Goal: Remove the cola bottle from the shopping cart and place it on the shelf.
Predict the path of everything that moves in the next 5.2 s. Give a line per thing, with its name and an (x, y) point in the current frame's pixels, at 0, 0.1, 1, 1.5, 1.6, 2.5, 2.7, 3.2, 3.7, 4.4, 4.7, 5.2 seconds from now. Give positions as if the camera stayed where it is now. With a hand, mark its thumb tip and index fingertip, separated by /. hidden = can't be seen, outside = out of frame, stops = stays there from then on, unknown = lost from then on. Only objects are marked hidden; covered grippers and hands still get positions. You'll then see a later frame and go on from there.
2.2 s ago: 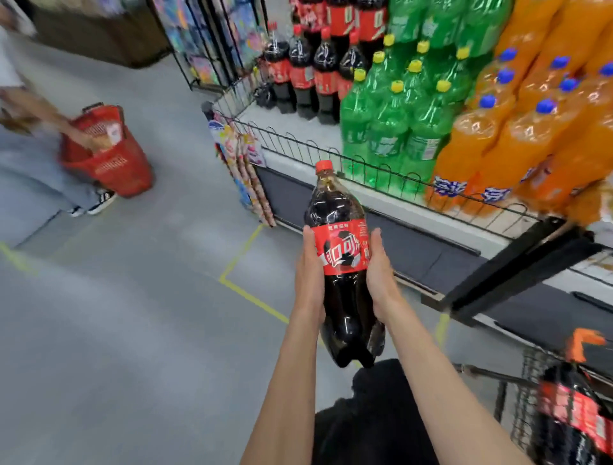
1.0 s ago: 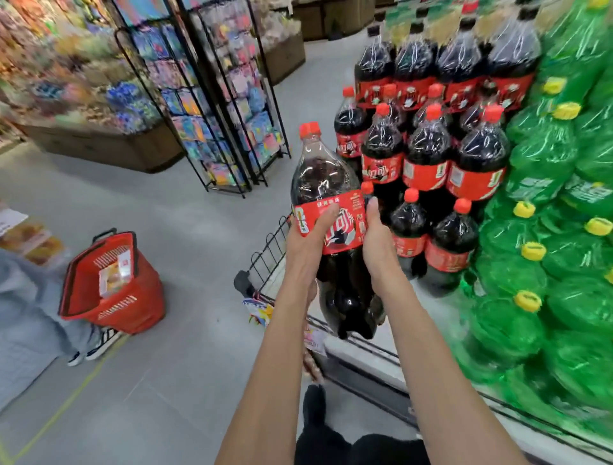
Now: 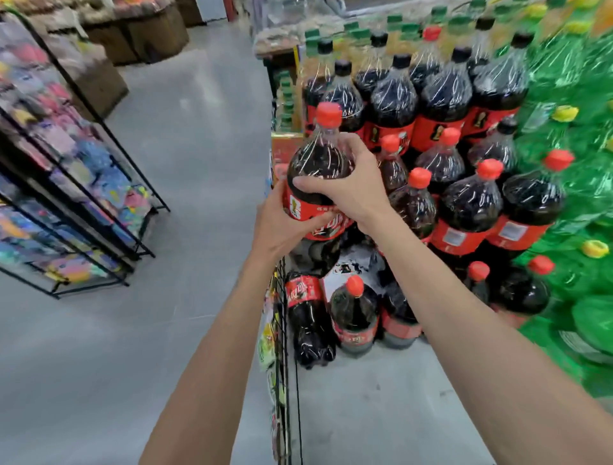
large cola bottle with red cap: (319, 197) (326, 210) (338, 233) (342, 230) (344, 228) (344, 237) stops
left hand: (333, 211)/(302, 179) (337, 227)/(313, 198) (349, 254)/(327, 220) (351, 254)/(334, 225) (351, 256)/(333, 229) (587, 383)/(598, 385) outside unknown
right hand: (292, 182)/(324, 147) (301, 200)/(332, 165) (313, 235)/(339, 199) (326, 231)/(359, 195) (335, 229)/(369, 197) outside outside unknown

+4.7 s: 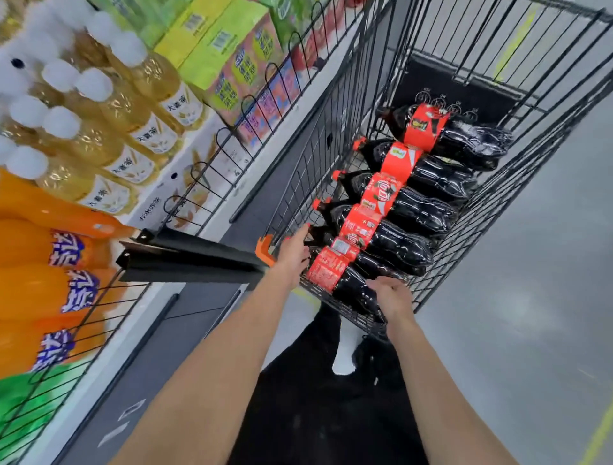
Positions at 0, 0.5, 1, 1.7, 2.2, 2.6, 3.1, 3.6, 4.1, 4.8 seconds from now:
large cola bottle with red cap: (339, 278) (337, 272) (338, 272) (343, 225) (334, 216) (333, 241) (234, 323) outside outside outside
left hand: (311, 225)/(304, 239) (308, 237)/(308, 251) (320, 240)/(302, 252) (340, 197)/(308, 205) (298, 175)/(332, 188) (338, 212)/(336, 216) (199, 312)/(236, 292) outside outside outside
right hand: (366, 280)/(373, 278) (343, 297)/(366, 269) (338, 301)/(360, 258) (326, 267)/(372, 233) (352, 192)/(331, 213) (343, 226)/(363, 237) (205, 280)/(214, 291) outside outside outside

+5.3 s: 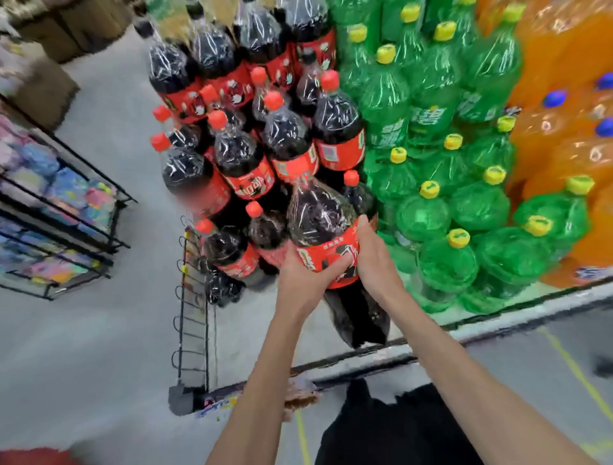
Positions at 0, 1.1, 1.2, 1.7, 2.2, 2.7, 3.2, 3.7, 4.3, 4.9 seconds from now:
large cola bottle with red cap: (332, 254) (368, 252) (365, 250) (378, 245) (380, 252) stops
left hand: (350, 257)/(324, 236) (379, 283)/(359, 242) (378, 279)/(356, 238) (383, 274)/(360, 245) (372, 279)/(355, 268) (475, 306)/(480, 312) outside outside outside outside
right hand: (361, 218)/(343, 222) (390, 268)/(373, 257) (387, 264)/(375, 253) (402, 256)/(385, 253) (402, 277)/(391, 274) (547, 337)/(523, 341) outside outside outside outside

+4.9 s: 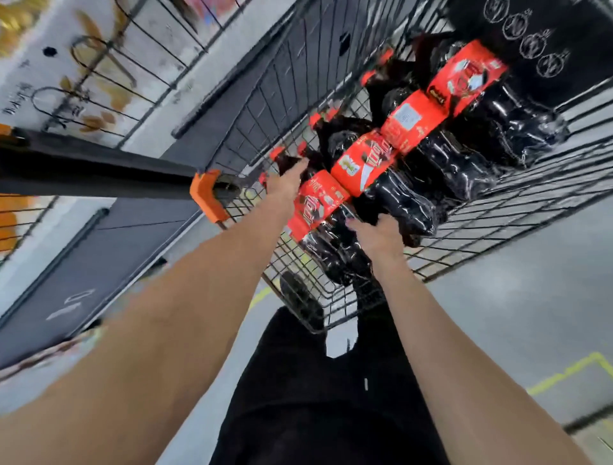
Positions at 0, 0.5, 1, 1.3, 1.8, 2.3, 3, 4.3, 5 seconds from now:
large cola bottle with red cap: (324, 206) (324, 208) (314, 202) (287, 204) (138, 308) outside outside outside outside
left hand: (309, 158)/(275, 179) (312, 153)/(282, 161) (303, 142)/(284, 145) (227, 173)/(260, 166) (105, 293)/(153, 267) outside outside outside outside
right hand: (348, 217)/(374, 219) (311, 247)/(358, 215) (307, 247)/(347, 211) (279, 259)/(316, 205) (168, 359)/(193, 284) outside outside outside outside

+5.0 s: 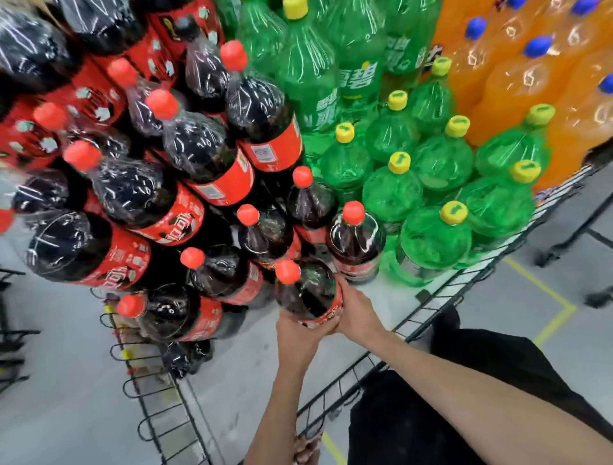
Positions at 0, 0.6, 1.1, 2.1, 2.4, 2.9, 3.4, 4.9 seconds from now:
large cola bottle with red cap: (310, 292) (306, 280) (307, 277) stops
left hand: (337, 321)/(309, 302) (332, 305)/(304, 283) (337, 299)/(289, 280) outside outside outside outside outside
right hand: (319, 333)/(326, 278) (320, 311)/(324, 289) (330, 300)/(339, 287) outside outside outside outside outside

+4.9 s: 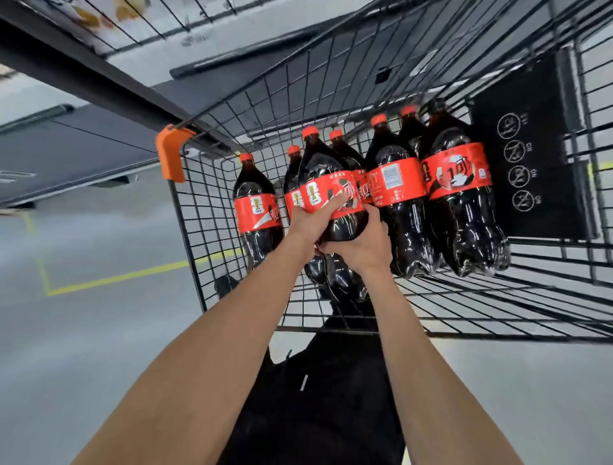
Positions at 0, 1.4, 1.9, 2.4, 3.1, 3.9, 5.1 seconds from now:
large cola bottle with red cap: (335, 203) outside outside outside outside outside outside
left hand: (351, 190)/(320, 202) outside outside outside outside outside outside
right hand: (317, 248)/(361, 205) outside outside outside outside outside outside

